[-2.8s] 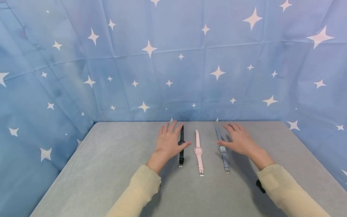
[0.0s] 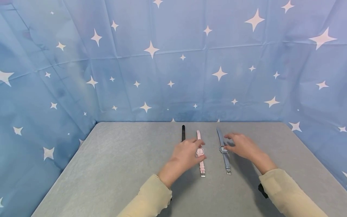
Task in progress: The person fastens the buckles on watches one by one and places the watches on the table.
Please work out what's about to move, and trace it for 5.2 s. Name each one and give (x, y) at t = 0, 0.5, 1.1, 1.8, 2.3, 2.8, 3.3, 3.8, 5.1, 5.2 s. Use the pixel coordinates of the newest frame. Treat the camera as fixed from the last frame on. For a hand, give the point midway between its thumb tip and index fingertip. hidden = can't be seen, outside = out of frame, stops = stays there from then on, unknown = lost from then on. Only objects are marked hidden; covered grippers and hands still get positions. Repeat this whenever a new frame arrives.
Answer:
left hand: (209, 151) (217, 157) (221, 162) (224, 165) (226, 166) (229, 166) (232, 167) (234, 168) stops

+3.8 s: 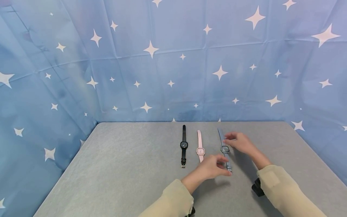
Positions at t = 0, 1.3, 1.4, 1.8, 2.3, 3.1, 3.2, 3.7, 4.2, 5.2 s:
left hand: (235, 168) (236, 170) (236, 170) (236, 170) (235, 170) (231, 163) (230, 161) (231, 160) (229, 161) (224, 159)

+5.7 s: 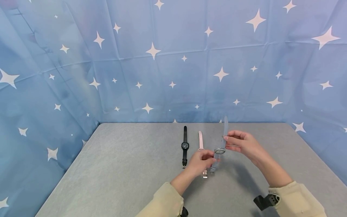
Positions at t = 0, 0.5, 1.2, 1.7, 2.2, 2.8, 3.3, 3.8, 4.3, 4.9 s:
blue wristwatch: (220, 151) (218, 151) (216, 148) (212, 144) (209, 146) (209, 149) (208, 148) (206, 147) (204, 146) (203, 147)
left hand: (220, 159) (217, 159) (211, 155) (212, 155) (214, 153) (210, 151) (201, 149) (196, 145) (190, 139) (186, 137)
right hand: (229, 138) (229, 139) (227, 139) (224, 136) (220, 136) (219, 140) (220, 141) (221, 140) stops

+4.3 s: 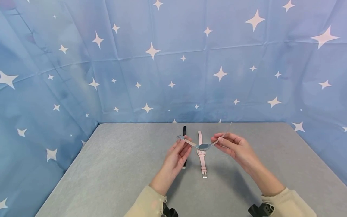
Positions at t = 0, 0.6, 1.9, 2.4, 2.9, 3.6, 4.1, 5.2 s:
blue wristwatch: (204, 146) (202, 147) (202, 149) (201, 149) (201, 149) (201, 151) stops

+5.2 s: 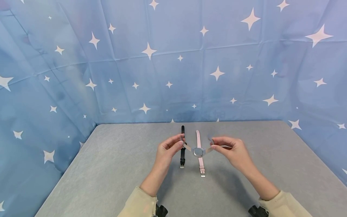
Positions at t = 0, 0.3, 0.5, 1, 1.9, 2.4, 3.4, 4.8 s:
blue wristwatch: (198, 152) (198, 152) (198, 153) (198, 153) (199, 155) (200, 156) (200, 157) (200, 159)
left hand: (187, 139) (188, 139) (188, 139) (190, 141) (192, 143) (195, 144) (198, 147) (201, 149)
right hand: (216, 144) (216, 144) (215, 145) (214, 146) (212, 148) (212, 149) (211, 151) (209, 153)

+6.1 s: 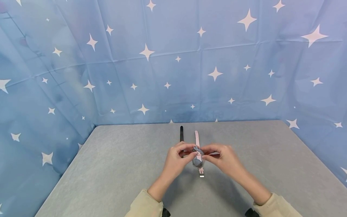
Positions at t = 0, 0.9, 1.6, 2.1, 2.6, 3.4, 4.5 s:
left hand: (201, 151) (202, 152) (202, 153) (202, 156) (202, 157) stops
right hand: (205, 154) (203, 151) (201, 152) (203, 150) (205, 149) (205, 147) (206, 151)

